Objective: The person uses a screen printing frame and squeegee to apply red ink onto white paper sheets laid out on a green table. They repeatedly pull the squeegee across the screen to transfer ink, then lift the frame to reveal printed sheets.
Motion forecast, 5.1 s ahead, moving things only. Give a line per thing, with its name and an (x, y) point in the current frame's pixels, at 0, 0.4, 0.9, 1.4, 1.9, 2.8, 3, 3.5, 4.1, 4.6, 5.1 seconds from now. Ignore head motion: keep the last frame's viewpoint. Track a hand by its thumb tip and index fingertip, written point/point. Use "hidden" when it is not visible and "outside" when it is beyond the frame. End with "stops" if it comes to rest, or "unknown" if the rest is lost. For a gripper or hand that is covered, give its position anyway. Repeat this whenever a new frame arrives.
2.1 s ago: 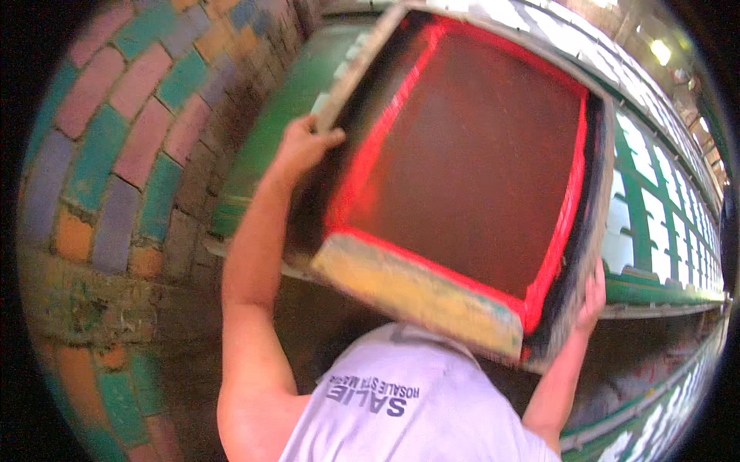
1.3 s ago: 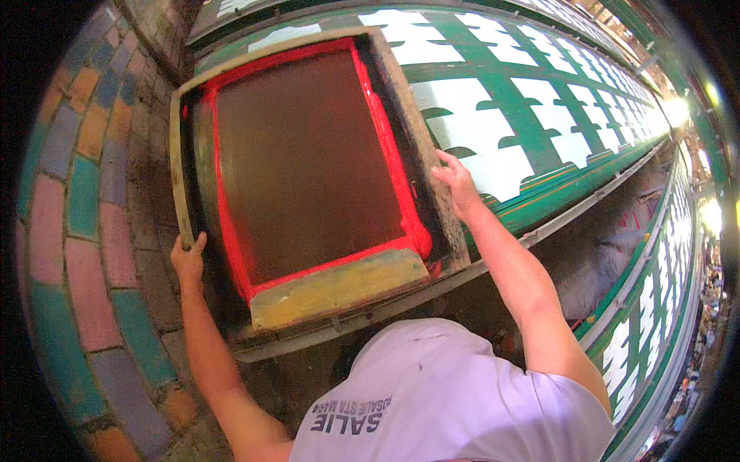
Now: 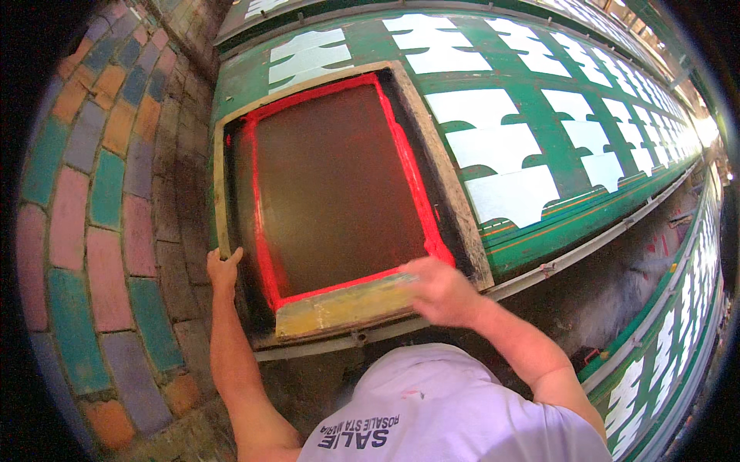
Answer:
wooden screen printing frame with red ink: (335, 196) (331, 199) (331, 199) (331, 199) (331, 199) (331, 199) (331, 199) (331, 199) (331, 199) (333, 194) (344, 181)
yellowish wooden squeegee: (356, 306) (356, 302) (351, 286) (347, 307) (322, 171) (315, 106) (319, 145) (351, 280) (353, 297) (353, 302) (366, 293)
left hand: (240, 248)/(229, 252) (229, 239)/(223, 240) (241, 232)/(228, 224) (242, 209)/(229, 206) (234, 220)/(221, 217) (231, 220)/(218, 219) (231, 215)/(219, 216) (236, 208)/(222, 214) (231, 209)/(215, 220) (230, 218)/(218, 226) (227, 207)/(217, 214)
right hand: (413, 299)/(403, 277) (381, 321)/(366, 307) (361, 290)/(343, 277) (361, 311)/(341, 297) (329, 177)/(313, 169) (314, 107)/(308, 105) (321, 146)/(312, 145) (351, 286)/(336, 273) (412, 245)/(416, 224) (445, 205)/(455, 172) (460, 185)/(463, 162)

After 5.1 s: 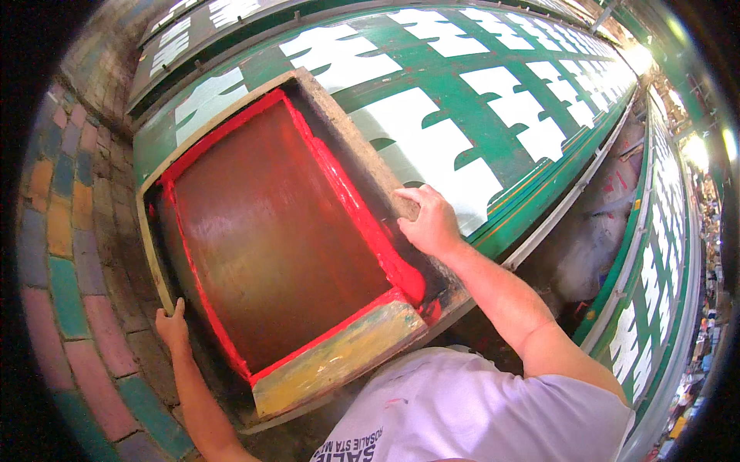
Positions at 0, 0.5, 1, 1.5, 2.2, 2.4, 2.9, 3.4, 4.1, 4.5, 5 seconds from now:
wooden screen printing frame with red ink: (283, 243) (377, 182) (405, 172) (403, 174) stops
yellowish wooden squeegee: (341, 359) (458, 278) (489, 254) (486, 255) (490, 252) (478, 235) (394, 115) (365, 80) (438, 169) (488, 241) (495, 247)
left hand: (180, 298)/(174, 307) (262, 241)/(247, 257) (310, 219)/(292, 240) (320, 219)/(298, 234) (322, 202)/(299, 210) (319, 205)/(296, 212) (316, 218)/(297, 223) (314, 224)/(299, 228) (311, 208)/(291, 220) (317, 206)/(293, 223) (307, 215)/(283, 234)
right hand: (404, 219)/(401, 193) (491, 171)/(488, 152) (511, 159)/(509, 140) (517, 254)/(503, 246) (499, 252)/(482, 246) (482, 233)/(467, 226) (392, 118)/(380, 117) (368, 78)/(350, 78) (442, 169)/(432, 169) (487, 245)/(475, 240) (512, 202)/(508, 188)

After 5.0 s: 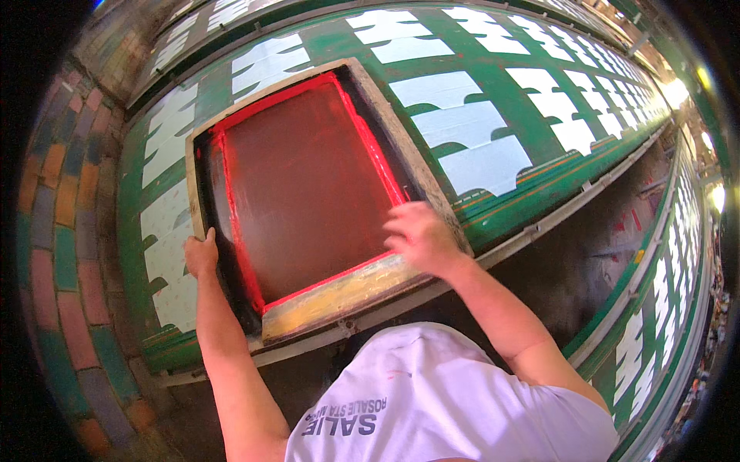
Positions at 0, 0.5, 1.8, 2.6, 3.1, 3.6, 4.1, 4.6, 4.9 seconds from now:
wooden screen printing frame with red ink: (310, 194) (310, 199) (435, 144) (445, 142) stops
yellowish wooden squeegee: (349, 296) (350, 301) (505, 230) (511, 220) (514, 201) (494, 177) (424, 73) (412, 58) (439, 95)
left hand: (213, 229)/(198, 241) (214, 235)/(198, 245) (339, 174)/(317, 187) (366, 163)/(343, 174) (382, 175)/(357, 174) (382, 177)/(359, 177) (384, 182)/(363, 184) (379, 186)/(360, 189) (376, 180)/(355, 185)
right hand: (390, 246)/(390, 228) (428, 199)/(432, 167) (538, 155)/(536, 136) (541, 223)/(528, 211) (527, 201)/(511, 197) (504, 176)/(490, 169) (432, 71)/(416, 70) (421, 61)/(409, 58) (448, 92)/(435, 93)

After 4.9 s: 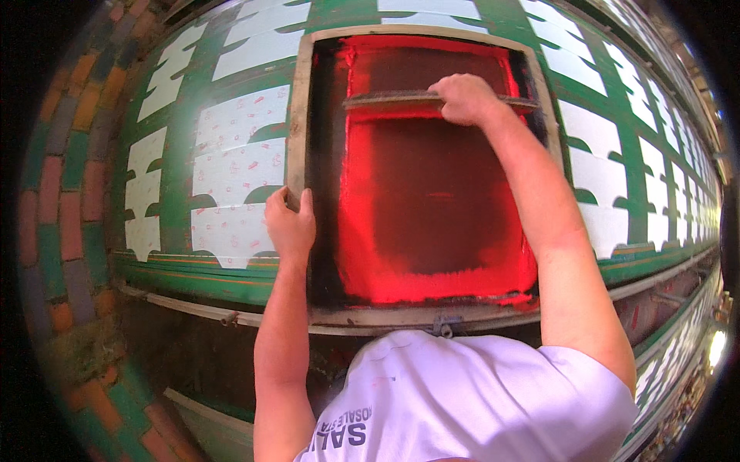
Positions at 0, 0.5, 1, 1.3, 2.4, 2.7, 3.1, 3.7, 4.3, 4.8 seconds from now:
wooden screen printing frame with red ink: (425, 167) (425, 167) (425, 167) (436, 164) (496, 161) (546, 163) (573, 173) (577, 177) (581, 186) (581, 186)
yellowish wooden squeegee: (442, 103) (450, 262) (439, 287) (437, 292) (515, 290) (570, 285) (599, 283) (607, 281) (608, 283) (615, 234)
left hand: (306, 192)/(286, 189) (314, 182)/(289, 183) (306, 179)/(281, 187) (299, 182)/(276, 192) (350, 174)/(330, 185) (443, 183)/(424, 191) (502, 194)/(485, 196) (514, 193)/(492, 192) (530, 179)/(504, 170) (529, 184)/(505, 175)
right hand: (450, 105)/(435, 99) (456, 274)/(439, 262) (437, 319)/(448, 292) (541, 234)/(557, 213) (596, 218)/(604, 197) (619, 225)/(626, 206) (634, 230)/(640, 212) (614, 293)/(612, 281) (608, 282)/(601, 273) (606, 231)/(600, 219)

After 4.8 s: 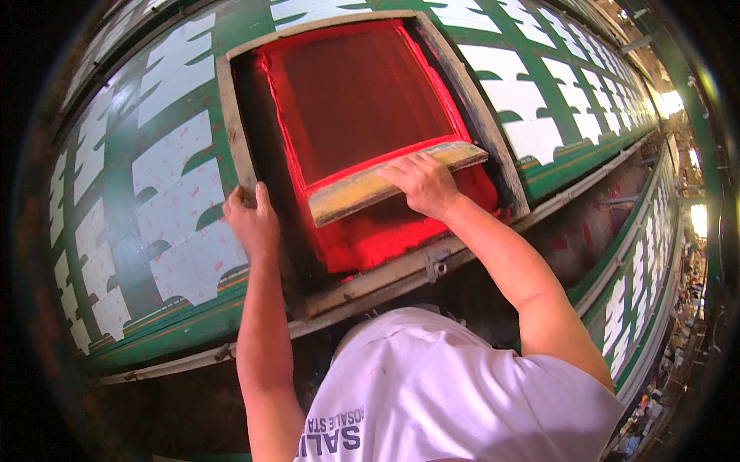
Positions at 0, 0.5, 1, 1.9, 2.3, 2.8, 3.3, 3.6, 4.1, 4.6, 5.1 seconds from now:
wooden screen printing frame with red ink: (364, 144) (364, 144) (364, 144) (364, 144) (364, 144) (365, 137) (358, 143) (367, 136) (455, 103) (496, 102) (496, 106)
yellowish wooden squeegee: (398, 180) (345, 49) (342, 34) (428, 239) (449, 258) (493, 233) (430, 244) (434, 246) (529, 193) (560, 182) (558, 181)
left hand: (260, 185)/(240, 188) (254, 200)/(235, 202) (259, 197)/(254, 215) outside outside (445, 219)/(423, 219) (244, 192)/(224, 200) (235, 195)/(222, 199) (344, 137)/(329, 138) (430, 126)/(420, 128) (434, 128)/(418, 129)
right hand: (405, 180)/(383, 170) (344, 53)/(330, 52) (348, 39)/(334, 37) (427, 221)/(407, 216) (417, 273)/(412, 235) (487, 161)/(493, 136) (480, 149)/(487, 119) (491, 144)/(493, 118) (545, 127)/(545, 109) (565, 130)/(565, 113) (570, 166)/(569, 147)

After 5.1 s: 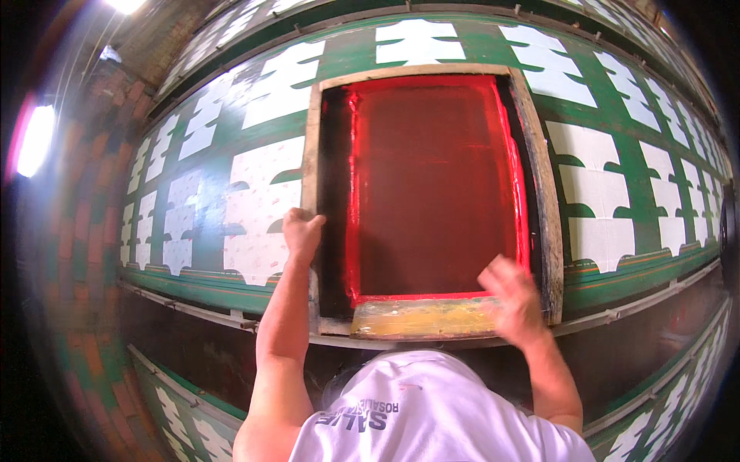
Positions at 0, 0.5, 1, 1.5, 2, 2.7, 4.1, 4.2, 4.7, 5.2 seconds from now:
wooden screen printing frame with red ink: (428, 196) (426, 199) (426, 199) (426, 199) (426, 199) (426, 199) (436, 196) (438, 199) (456, 195) (551, 189)
yellowish wooden squeegee: (437, 319) (445, 300) (439, 306) (439, 159) (431, 88) (443, 181) (434, 315) (436, 317) (445, 319) (552, 301)
left hand: (319, 217)/(305, 216) (331, 221)/(314, 215) (330, 220)/(315, 214) (322, 229)/(311, 223) (316, 238)/(307, 231) (322, 226)/(306, 221) (318, 227)/(300, 235) (319, 230)/(301, 236) (316, 230)/(300, 237) (426, 219)/(411, 225)
right hand: (489, 304)/(491, 275) (453, 306)/(437, 295) (450, 311)/(431, 297) (442, 159)/(427, 154) (436, 88)/(419, 83) (448, 180)/(433, 176) (536, 245)/(553, 214) (538, 242)/(556, 211) (558, 234)/(569, 204) (625, 229)/(630, 204)

